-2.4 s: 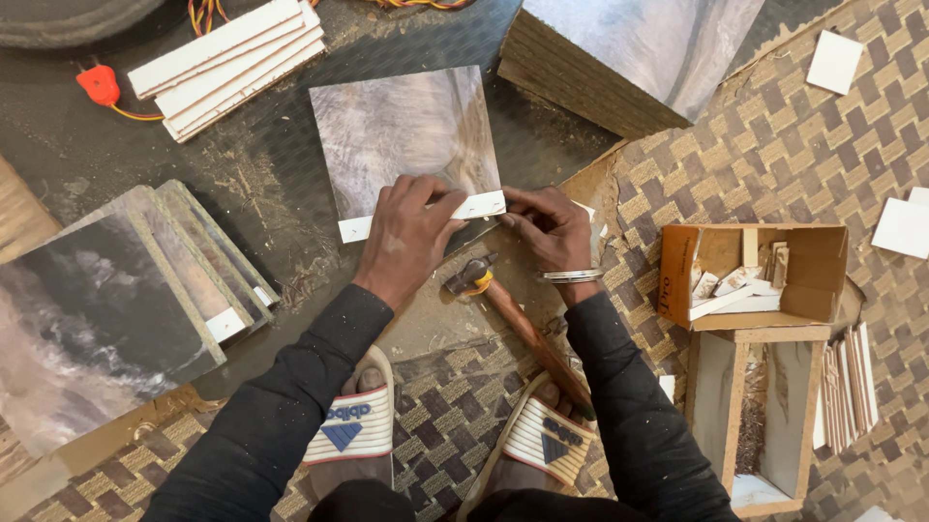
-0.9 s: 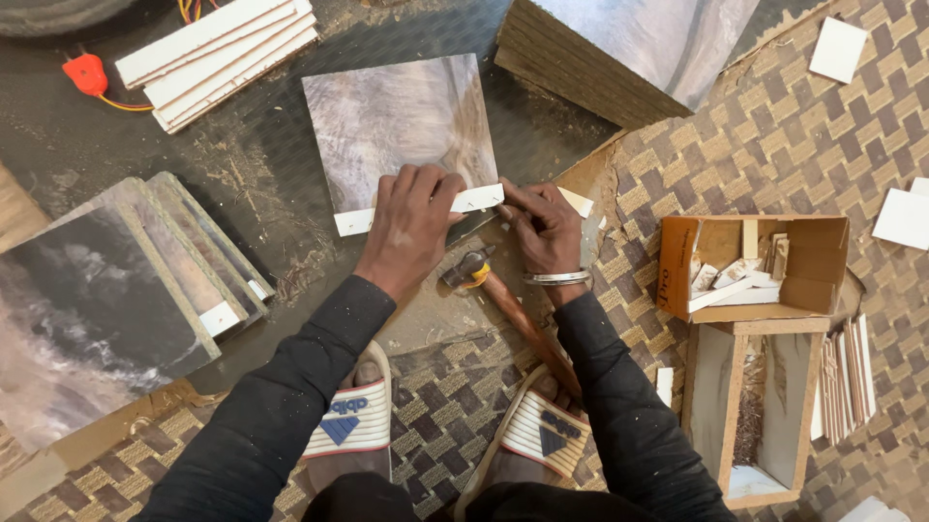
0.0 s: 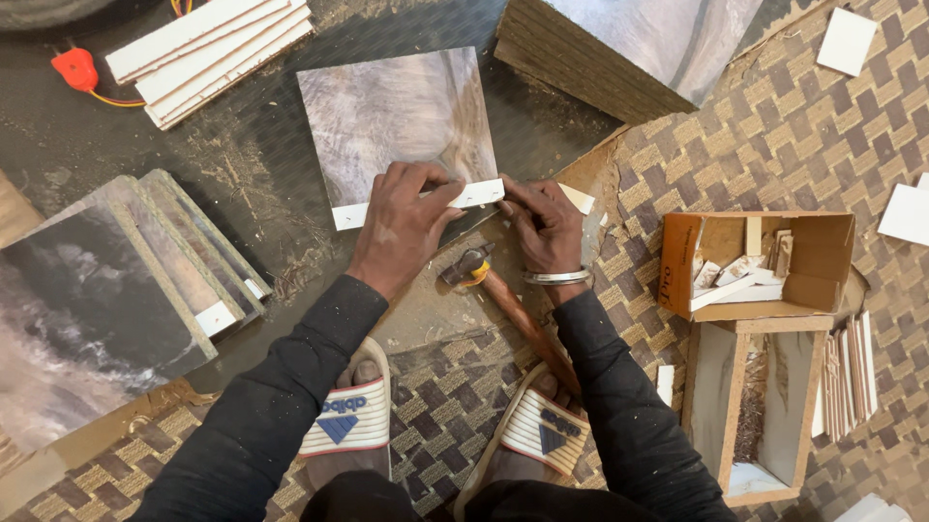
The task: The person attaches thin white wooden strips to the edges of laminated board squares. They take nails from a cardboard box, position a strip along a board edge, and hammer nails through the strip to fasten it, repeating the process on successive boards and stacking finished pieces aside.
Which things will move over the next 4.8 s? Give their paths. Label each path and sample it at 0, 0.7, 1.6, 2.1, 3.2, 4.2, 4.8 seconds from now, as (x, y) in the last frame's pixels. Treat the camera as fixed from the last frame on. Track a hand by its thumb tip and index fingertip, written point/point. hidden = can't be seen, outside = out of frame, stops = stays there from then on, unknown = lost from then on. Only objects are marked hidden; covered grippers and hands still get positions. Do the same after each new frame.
right hand: (498, 199)/(499, 169) (500, 201)/(501, 173) (497, 212)/(504, 171) (495, 214)/(503, 173) (497, 210)/(502, 178) (502, 205)/(505, 191) (505, 204)/(506, 192)

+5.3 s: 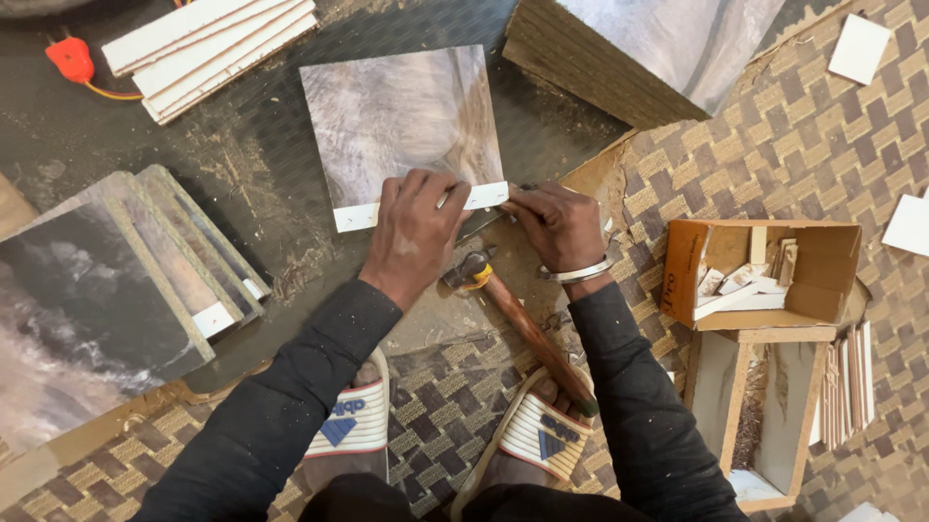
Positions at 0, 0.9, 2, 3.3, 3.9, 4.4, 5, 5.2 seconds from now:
hammer with wooden handle: (518, 319) (521, 325) (558, 272) (561, 266) (575, 283) (559, 269) (589, 295) (564, 267)
right hand: (504, 203)/(507, 190) (534, 377)/(553, 352) (568, 328)/(568, 336) (563, 319)/(564, 328) (575, 330)/(576, 337) (571, 328)/(574, 332) (585, 332)/(585, 331) (572, 322)/(583, 322)

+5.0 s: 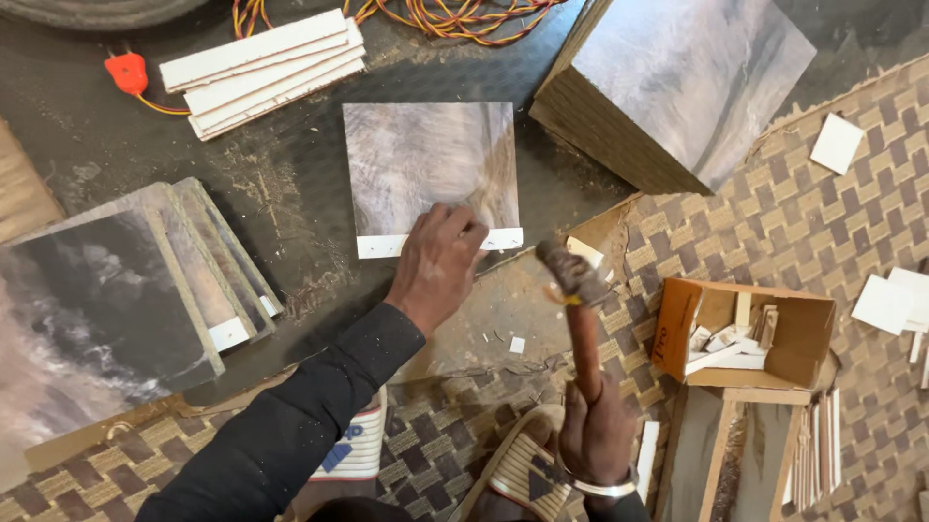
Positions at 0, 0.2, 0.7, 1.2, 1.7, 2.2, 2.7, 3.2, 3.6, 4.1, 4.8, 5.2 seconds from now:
hammer with wooden handle: (584, 339) (562, 310) (570, 330) (547, 306) (580, 338) (563, 338) (572, 329) (540, 320) (538, 319) (537, 319) (535, 311) (552, 315)
left hand: (477, 251)/(479, 235) (476, 253)/(480, 238) (477, 253)/(481, 234) (479, 252)/(485, 233) (480, 256)/(481, 240) (481, 254)/(481, 238) (481, 251)/(481, 235) (480, 253)/(484, 229) (476, 243)/(479, 235) (484, 242)/(482, 234) (482, 226)/(483, 234) (475, 242)/(474, 220)
right hand: (575, 375)/(575, 374) (564, 364)/(574, 364) (566, 376)/(572, 374) (554, 372)/(564, 376) (566, 379)/(571, 377) (560, 379)/(567, 374) (567, 383)/(574, 383) (545, 373)/(558, 378) (544, 376)/(559, 379) (543, 380)/(559, 376) (544, 372)/(559, 372) (563, 378)/(555, 386)

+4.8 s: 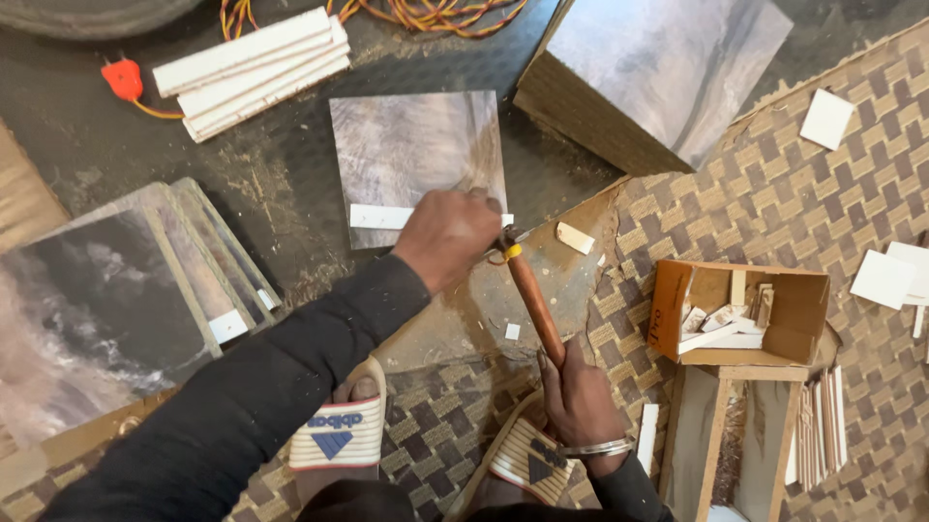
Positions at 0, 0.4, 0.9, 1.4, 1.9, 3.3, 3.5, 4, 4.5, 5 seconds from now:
hammer with wooden handle: (533, 300) (550, 304) (583, 339) (583, 324) (574, 313) (541, 298) (542, 307) stops
left hand: (475, 217)/(477, 224) (469, 233)/(468, 211) (464, 236)/(463, 214) (459, 236)/(463, 214) (460, 240)/(465, 217) (467, 239)/(469, 222) (471, 241)/(470, 220) (475, 240)/(476, 221) (462, 243)/(479, 232) (462, 248)/(474, 242)
right hand: (544, 360)/(559, 360) (563, 365)/(555, 373) (577, 396)/(564, 403) (576, 385)/(561, 390) (567, 375)/(553, 379) (554, 360)/(561, 351) (552, 370)/(558, 364) (543, 367)/(554, 366) (541, 370)/(555, 364) (541, 374)/(556, 373)

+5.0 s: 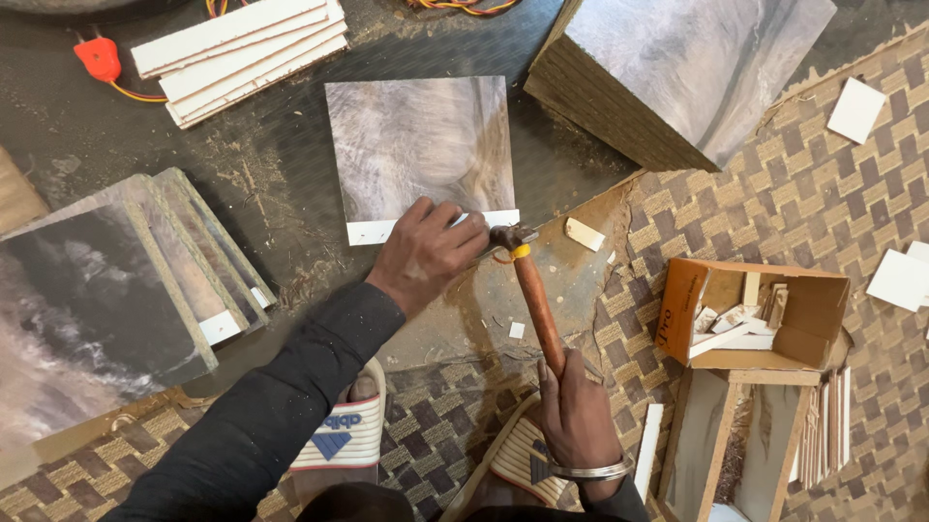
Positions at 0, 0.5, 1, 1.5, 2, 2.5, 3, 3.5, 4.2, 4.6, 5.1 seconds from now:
hammer with wooden handle: (539, 304) (543, 297) (546, 294) (542, 296) (548, 295) (556, 291) (554, 294) (549, 281) (557, 301) (565, 298) (560, 304)
left hand: (465, 241)/(477, 235) (471, 235)/(470, 209) (477, 230)/(471, 208) (479, 222)/(471, 210) (472, 234)/(472, 210) (475, 230)/(470, 215) (474, 231)/(473, 213) (471, 220)/(476, 208) (475, 231)/(471, 216) (476, 233)/(473, 216) (480, 230)/(479, 195)
right hand: (543, 370)/(558, 369) (548, 364)/(559, 361) (550, 359)/(555, 363) (544, 359)/(552, 365) (556, 363)/(555, 366) (562, 355)/(574, 354) (565, 351)/(577, 341) (566, 344)/(577, 352) (565, 352)/(579, 354) (574, 357)/(590, 353) (566, 364)/(573, 368)

